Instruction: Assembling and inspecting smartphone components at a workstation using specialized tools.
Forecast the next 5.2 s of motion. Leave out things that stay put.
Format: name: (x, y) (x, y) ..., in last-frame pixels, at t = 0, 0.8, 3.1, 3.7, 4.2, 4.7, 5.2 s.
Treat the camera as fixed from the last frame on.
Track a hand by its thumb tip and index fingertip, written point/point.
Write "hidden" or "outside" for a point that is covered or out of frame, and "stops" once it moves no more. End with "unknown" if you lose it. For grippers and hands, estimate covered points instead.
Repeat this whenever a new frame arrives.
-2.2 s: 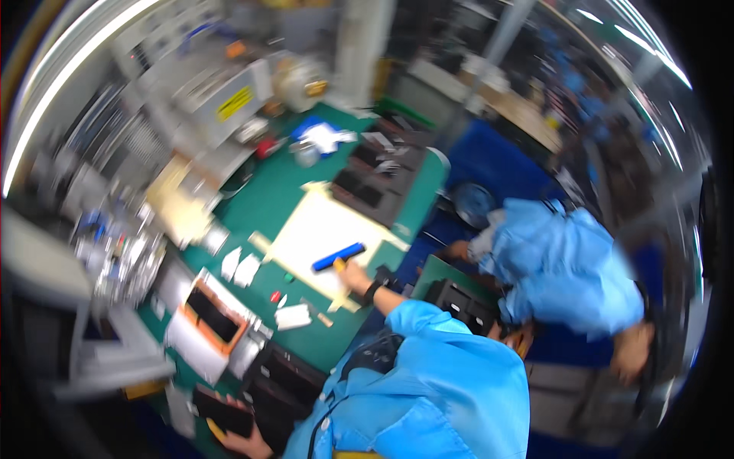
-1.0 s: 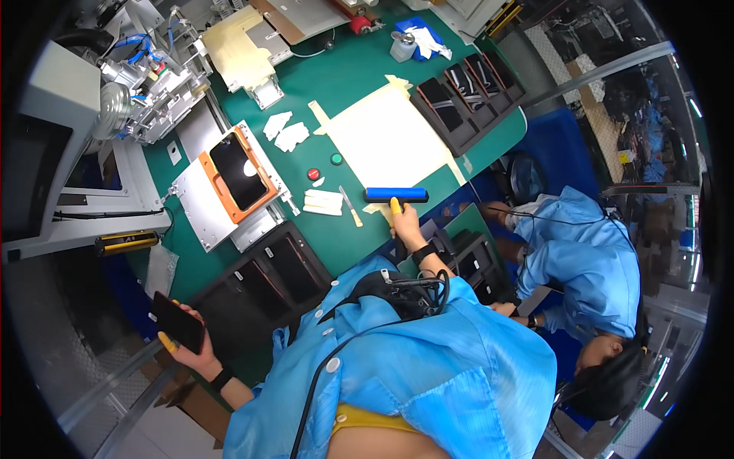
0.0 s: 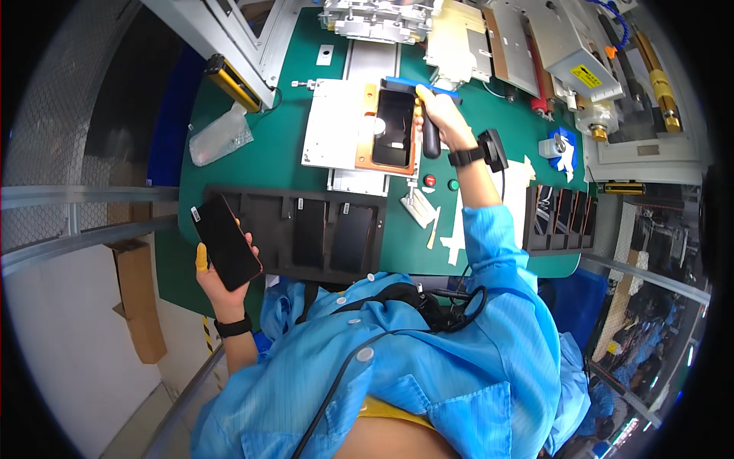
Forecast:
blue roller with black handle: (422, 90) (400, 159) (492, 206) (467, 228) stops
black four-slot foam tray: (560, 218) (560, 218) (560, 218) (560, 218) (560, 218) (567, 234) (512, 240)
black smartphone with orange edge: (227, 242) (227, 242) (295, 228) (268, 216) hidden hidden hidden
black smartphone with orange edge: (579, 213) (579, 213) (579, 213) (579, 213) (579, 213) (585, 225) (539, 229)
black smartphone with orange edge: (569, 212) (569, 212) (569, 212) (569, 212) (569, 212) (576, 222) (524, 227)
black smartphone with orange edge: (556, 211) (556, 211) (556, 211) (556, 211) (556, 211) (563, 220) (505, 225)
black smartphone with orange edge: (542, 211) (542, 211) (542, 211) (542, 211) (542, 211) (536, 208) (465, 218)
left hand: (202, 245)/(224, 221) (204, 245)/(226, 221) (280, 225)/(294, 207) (286, 231)/(263, 205) (374, 223)/(375, 209) (467, 242)/(469, 233) (428, 237)/(434, 209)
right hand: (419, 91)/(417, 108) (407, 161)/(409, 167) (486, 205)/(481, 211) (456, 218)/(448, 232) (514, 218)/(515, 216) (506, 229)/(513, 228) (543, 237)/(545, 241)

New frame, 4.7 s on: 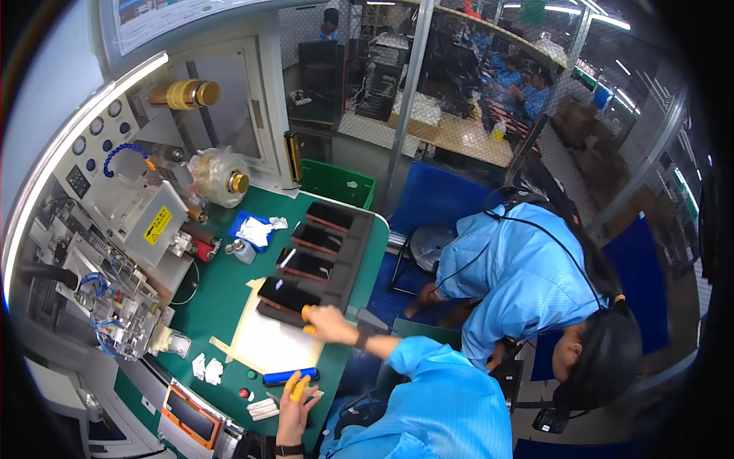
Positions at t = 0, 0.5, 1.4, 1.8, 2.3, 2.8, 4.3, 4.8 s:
black four-slot foam tray: (319, 264) (312, 335) (280, 402) (278, 431) hidden hidden hidden (262, 454)
black smartphone with orange edge: (330, 216) (326, 277) (271, 365) (267, 402) hidden hidden hidden (264, 447)
black smartphone with orange edge: (318, 238) (312, 306) (263, 404) (263, 432) hidden hidden hidden outside
black smartphone with orange edge: (305, 264) (298, 338) hidden hidden hidden hidden hidden hidden
black smartphone with orange edge: (289, 296) (281, 377) hidden hidden hidden hidden hidden hidden
left hand: (298, 387)/(298, 374) (294, 409)/(274, 393) (261, 388)/(255, 375) (258, 391)/(253, 379) (254, 397)/(250, 385) (264, 394)/(262, 383) (269, 392)/(271, 382) (230, 423)/(229, 415)
right hand: (307, 330)/(310, 320) (344, 263)/(350, 259) (286, 354)/(304, 353) (281, 395)/(301, 391) (264, 427)/(270, 421) (274, 419)/(280, 415) (315, 412)/(321, 412) (503, 433)/(511, 425)

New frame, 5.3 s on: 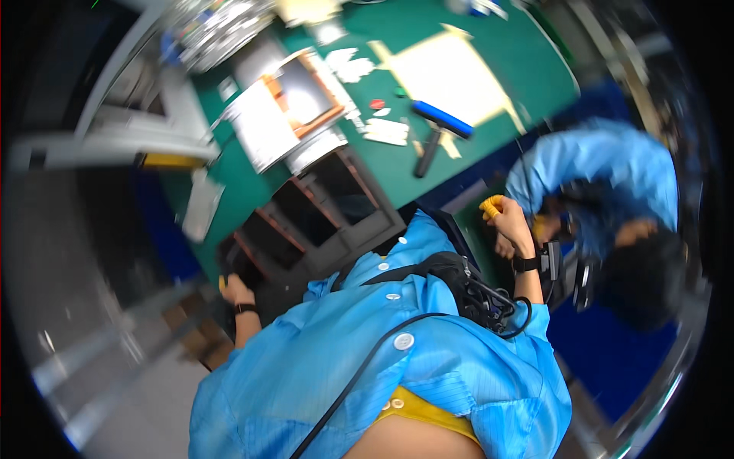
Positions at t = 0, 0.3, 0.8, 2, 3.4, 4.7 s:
blue roller with black handle: (443, 120) (443, 120) (443, 120) (438, 118) (327, 101) (438, 100)
black smartphone with orange edge: (303, 93) (303, 93) (303, 93) (277, 190) (271, 240) (312, 208)
black smartphone with orange edge: (342, 188) (336, 189) (345, 193) (292, 93) stops
black smartphone with orange edge: (305, 213) (297, 213) hidden hidden hidden (280, 221)
black smartphone with orange edge: (273, 239) (264, 242) (254, 240) stops
left hand: (232, 274)/(226, 272) (229, 273)/(220, 260) (300, 99)/(291, 107) (279, 190)/(281, 174) (256, 250)/(270, 221) (284, 215)/(306, 193)
right hand: (489, 208)/(485, 206) (368, 172)/(364, 173) (364, 199)/(366, 188) (443, 129)/(444, 138) (335, 103)/(347, 115) (386, 166)/(385, 150)

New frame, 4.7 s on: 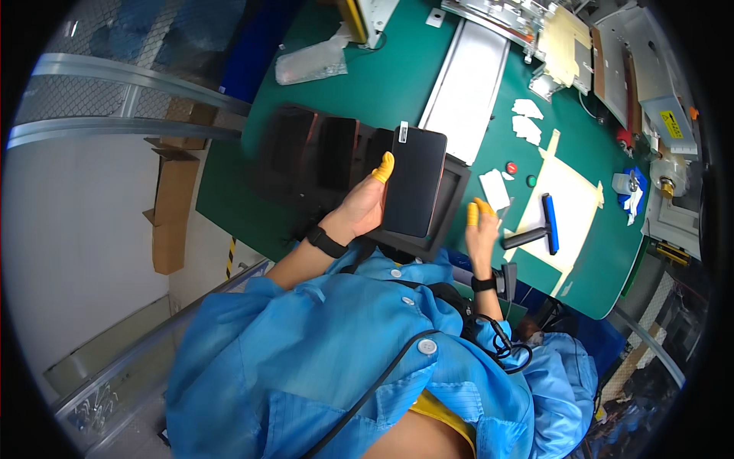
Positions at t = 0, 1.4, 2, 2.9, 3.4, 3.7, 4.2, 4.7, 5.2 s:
blue roller with black handle: (549, 224) (549, 224) (549, 224) (550, 216) (559, 218) (525, 83) (518, 112) (520, 114) (510, 167)
black four-slot foam tray: (356, 178) (370, 171) (362, 172) stops
black smartphone with orange edge: (499, 98) (499, 98) (499, 98) (412, 143) (404, 159) (363, 164) (366, 166) (373, 160) (388, 161)
black smartphone with orange edge: (376, 155) (381, 160) (499, 170) (496, 102) stops
black smartphone with orange edge: (336, 153) (350, 147) (332, 143) stops
left hand: (387, 157)/(417, 163) (274, 149)/(270, 136) (490, 102)/(470, 90) (406, 146)/(416, 129) (412, 156)/(412, 130) (353, 162)/(378, 156) (347, 161)/(375, 156) (354, 153)/(381, 149) (367, 147)/(397, 147)
right hand: (470, 211)/(481, 200) (400, 186)/(409, 180) (512, 196)/(520, 183) (549, 222)/(549, 229) (564, 213)/(556, 211) (524, 91)/(520, 93) (520, 122)/(516, 137) (520, 126)/(522, 138) (509, 180)/(508, 192)

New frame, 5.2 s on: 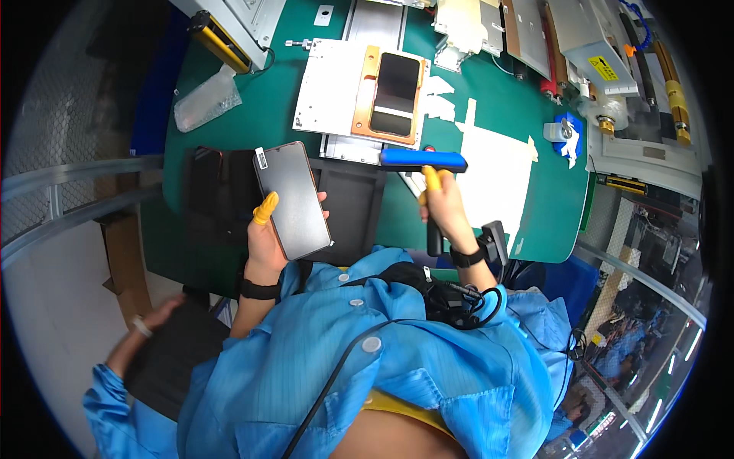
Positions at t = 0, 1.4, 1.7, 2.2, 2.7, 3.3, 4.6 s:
blue roller with black handle: (423, 161) (480, 201) stops
black smartphone with orange edge: (292, 201) (410, 242) (402, 252) (397, 256) (380, 254) (373, 264) (422, 267)
left hand: (269, 192)/(302, 178) (365, 193)/(417, 208) (359, 201)/(413, 217) (358, 202)/(413, 228) (347, 207)/(391, 231) (342, 211)/(387, 243) (370, 183)/(408, 200)
right hand: (427, 171)/(430, 181) (452, 198)/(442, 174) (450, 209)/(441, 186) (446, 213)/(436, 193) (427, 217)/(418, 202) (422, 234)/(415, 215) (503, 263)/(507, 246)

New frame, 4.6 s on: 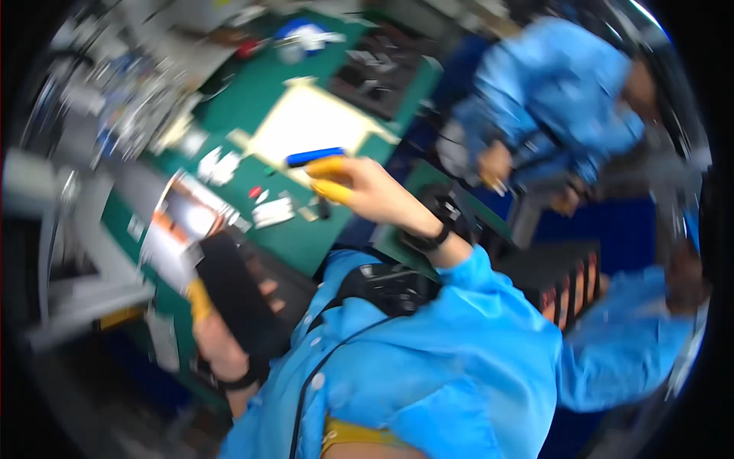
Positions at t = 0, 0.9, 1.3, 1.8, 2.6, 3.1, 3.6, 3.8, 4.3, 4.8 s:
blue roller with black handle: (315, 158) (315, 158) (315, 158) (315, 158) (315, 158) (315, 158) (315, 158) (310, 159) (324, 155) (166, 176)
black smartphone with orange edge: (241, 294) (257, 287) (255, 295) (266, 289) stops
black smartphone with orange edge: (190, 212) (190, 212) (190, 212) (190, 212) (190, 212) (178, 274) (205, 323) (204, 316) (200, 319) (209, 343)
black smartphone with orange edge: (214, 348) (214, 348) (214, 348) (211, 358) (230, 241) (188, 205) (187, 214) stops
left hand: (195, 290)/(228, 261) (227, 286)/(264, 252) (256, 290)/(260, 283) (240, 357)/(231, 348) (190, 230)/(186, 231) (184, 276)/(176, 266) (202, 333)/(208, 311) (197, 326)/(205, 303) (201, 329)/(212, 305) (212, 355)/(218, 329)
right hand: (319, 187)/(310, 173) (264, 218)/(249, 221) (281, 231)/(274, 234) (246, 326)/(244, 321) (263, 219)/(252, 208) (214, 201)/(204, 186) (250, 190)/(247, 181) (326, 165)/(333, 165) (327, 157)/(328, 164) (175, 173)/(188, 182)

